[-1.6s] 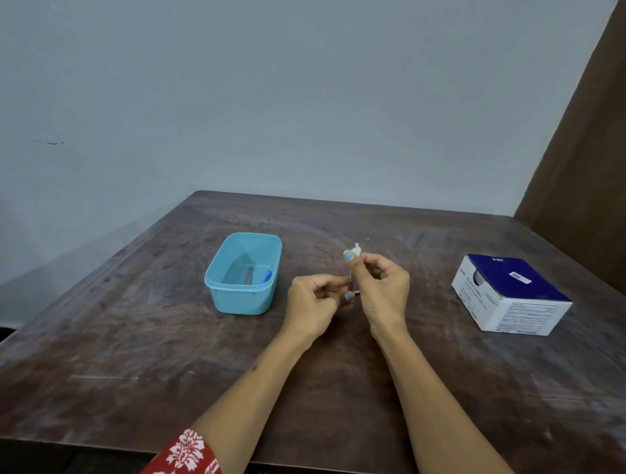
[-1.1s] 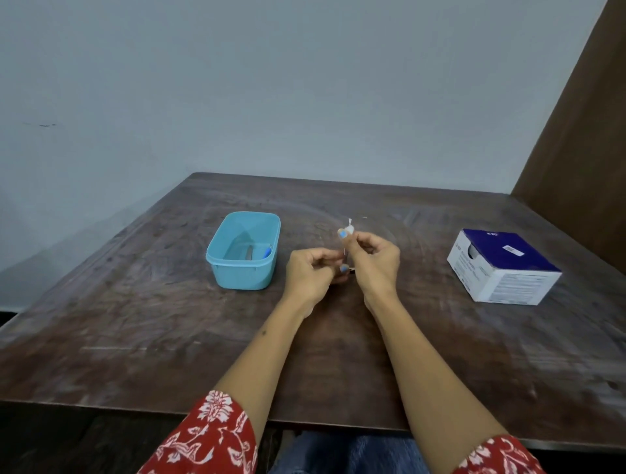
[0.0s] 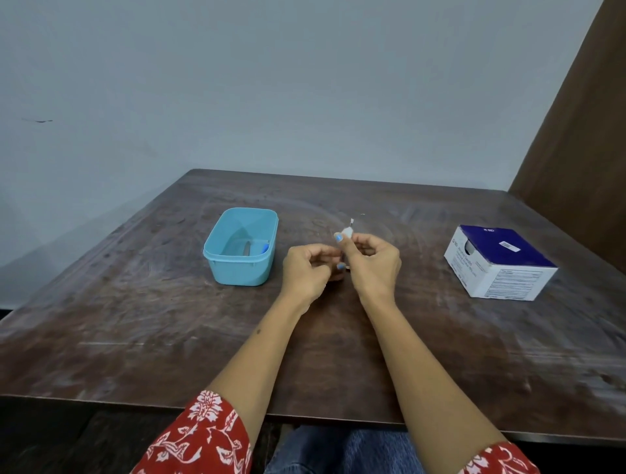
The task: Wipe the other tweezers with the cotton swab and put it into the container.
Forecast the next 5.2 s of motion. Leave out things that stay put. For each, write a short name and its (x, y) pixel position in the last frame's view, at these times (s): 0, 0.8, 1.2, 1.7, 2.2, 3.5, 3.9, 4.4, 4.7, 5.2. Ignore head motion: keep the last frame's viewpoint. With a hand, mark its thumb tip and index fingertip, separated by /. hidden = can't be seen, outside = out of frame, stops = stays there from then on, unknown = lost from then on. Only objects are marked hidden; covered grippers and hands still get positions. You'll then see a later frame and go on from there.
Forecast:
metal tweezers: (347, 244) (347, 241) (349, 241) (349, 243) (348, 245) (337, 237) stops
left hand: (335, 266)/(342, 253) (334, 263)/(342, 251) (338, 262)/(343, 250) (340, 264)/(345, 253) (341, 264)/(345, 252) (330, 233)/(333, 228) (330, 237)/(337, 230) (329, 242)/(340, 238) (329, 240)/(340, 235) (329, 240)/(338, 232)
right hand: (339, 231)/(344, 240) (340, 233)/(344, 239) (341, 231)/(345, 238) (343, 230)/(345, 237) (344, 230)/(347, 234) (340, 250)/(341, 234) (341, 250)/(342, 231) (338, 252)/(357, 230) stops

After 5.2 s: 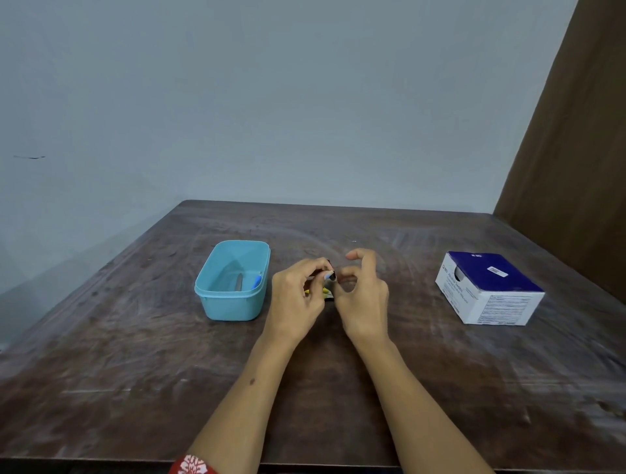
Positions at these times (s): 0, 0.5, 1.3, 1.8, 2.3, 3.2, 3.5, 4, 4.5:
metal tweezers: (332, 272) (330, 270) (329, 269) (332, 274) (329, 270) (323, 264) (316, 260) (325, 264) (335, 269)
white cotton swab: hidden hidden hidden hidden hidden (326, 272) (339, 269) (340, 272) (333, 270)
left hand: (321, 273)/(331, 264) (320, 271)/(329, 263) (321, 271)/(330, 264) (322, 276)/(332, 269) (320, 272)/(329, 263) (323, 268)/(320, 262) (318, 267)/(312, 253) (323, 277)/(319, 261) (332, 285)/(334, 273)
right hand: (330, 281)/(347, 258) (331, 284)/(348, 264) (329, 282)/(346, 259) (328, 284)/(346, 262) (329, 282)/(346, 259) (326, 287)/(339, 268) (340, 273)/(346, 259) (342, 270)/(341, 266) (343, 272)/(356, 257)

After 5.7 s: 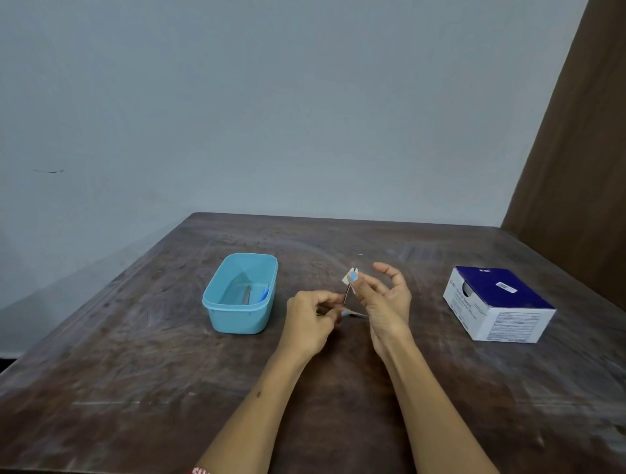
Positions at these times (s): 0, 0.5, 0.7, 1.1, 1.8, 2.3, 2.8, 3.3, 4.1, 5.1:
metal tweezers: (349, 290) (345, 289) (344, 286) (343, 287) (343, 287) (342, 285) (345, 287) (341, 283) (339, 279) (349, 290)
white cotton swab: (350, 277) (345, 281) (340, 286) (340, 285) (340, 285) (337, 288) (341, 284) (338, 285) (336, 282) (346, 277)
left hand: (344, 309)/(344, 294) (340, 309)/(344, 296) (338, 310)/(344, 298) (341, 311)/(344, 298) (340, 310)/(343, 296) (338, 308)/(343, 296) (340, 311)/(345, 298) (339, 307)/(344, 295) (331, 303)/(341, 290) (345, 313)/(347, 299)
right hand: (347, 276)/(370, 265) (341, 280)/(363, 271) (337, 285)/(360, 272) (337, 282)/(361, 271) (335, 282)/(359, 271) (332, 287)/(354, 276) (334, 283)/(360, 269) (332, 284)/(335, 289) (329, 282)/(334, 281) (341, 276)/(344, 279)

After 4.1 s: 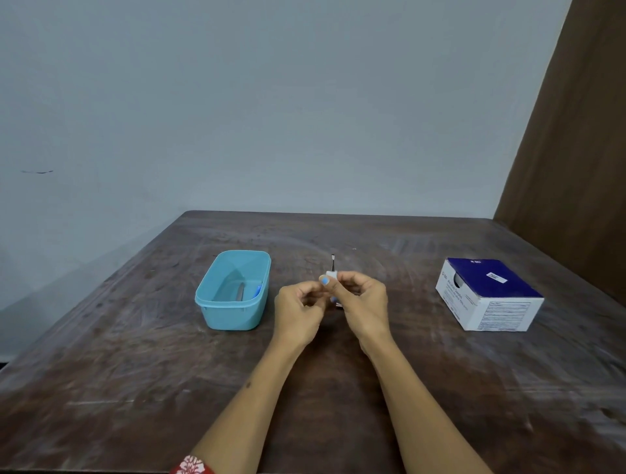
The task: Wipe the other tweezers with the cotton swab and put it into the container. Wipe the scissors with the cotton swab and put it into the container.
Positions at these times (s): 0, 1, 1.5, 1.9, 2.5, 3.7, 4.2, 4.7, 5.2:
metal tweezers: (333, 274) (342, 284) (347, 288) (310, 252) hidden (244, 291) stops
white cotton swab: (329, 277) (339, 271) (375, 261) (382, 272) (375, 272) (387, 271) (369, 267) (349, 269) (349, 273)
yellow-handled scissors: hidden hidden (332, 307) (332, 307) (332, 307) (321, 276) (317, 269) stops
left hand: (324, 298)/(334, 284) (338, 306)/(340, 292) (343, 310)/(343, 297) (314, 277)/(310, 263) (234, 285)/(228, 279) (323, 284)/(326, 274) (321, 280)/(326, 274) (324, 283)/(319, 261) (325, 285)/(320, 265)
right hand: (322, 277)/(326, 275) (333, 270)/(337, 273) (371, 256)/(371, 260) (387, 270)/(388, 270) (380, 268)/(378, 268) (381, 270)/(380, 267) (360, 264)/(363, 255) (345, 272)/(343, 264) (346, 273)/(351, 262)

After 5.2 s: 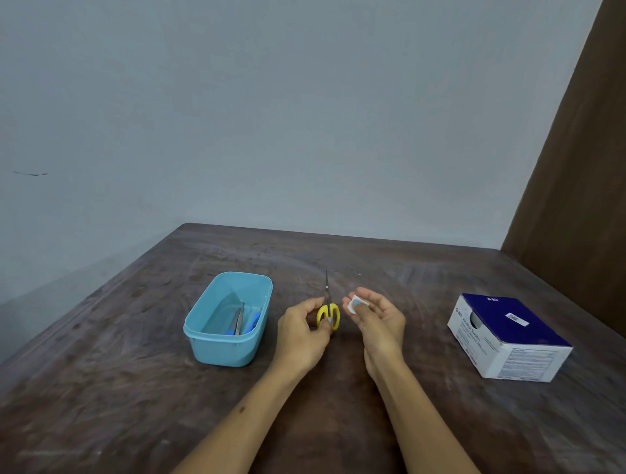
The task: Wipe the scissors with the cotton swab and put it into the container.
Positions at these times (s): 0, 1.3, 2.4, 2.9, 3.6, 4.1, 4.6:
white cotton swab: (356, 304) (346, 288) (352, 286) (337, 293) (335, 302) (337, 301) (340, 302)
yellow-handled scissors: (328, 305) (344, 310) (350, 318) (335, 303) (329, 292) (331, 288) (332, 286)
left hand: (329, 316)/(324, 294) (337, 323)/(341, 303) (341, 330)/(347, 310) (329, 314)/(334, 293) (323, 306)/(321, 283) (326, 301)/(325, 279) (324, 299)/(322, 273)
right hand: (353, 304)/(358, 292) (345, 290)/(347, 283) (353, 285)/(354, 283) (338, 295)/(339, 289) (346, 301)/(336, 291) (344, 300)/(336, 286) (347, 300)/(344, 288)

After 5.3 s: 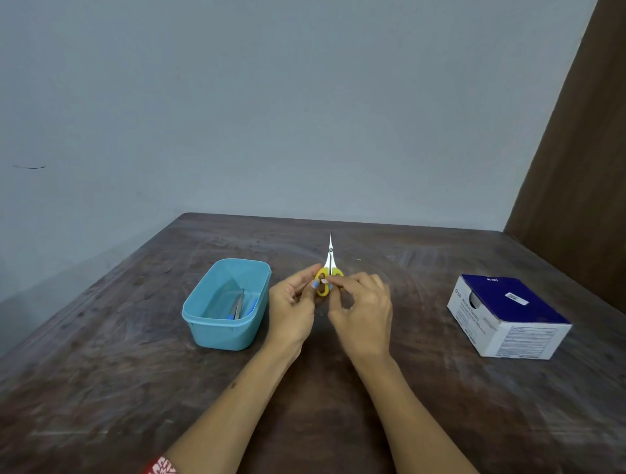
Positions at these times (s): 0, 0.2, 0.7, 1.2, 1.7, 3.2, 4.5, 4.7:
white cotton swab: (326, 281) (332, 279) (333, 277) hidden hidden (335, 277) (337, 277) (340, 278)
left hand: (319, 281)/(326, 265) (324, 283)/(329, 265) (326, 285)/(333, 265) (319, 286)/(327, 266) (320, 282)/(326, 262) (323, 285)/(339, 274) stops
right hand: (335, 287)/(327, 278) (337, 284)/(334, 276) (335, 280)/(333, 276) (325, 292)/(325, 294) (329, 287)/(331, 290) (335, 282)/(335, 276) (343, 279)/(339, 271) (347, 278)/(342, 271)

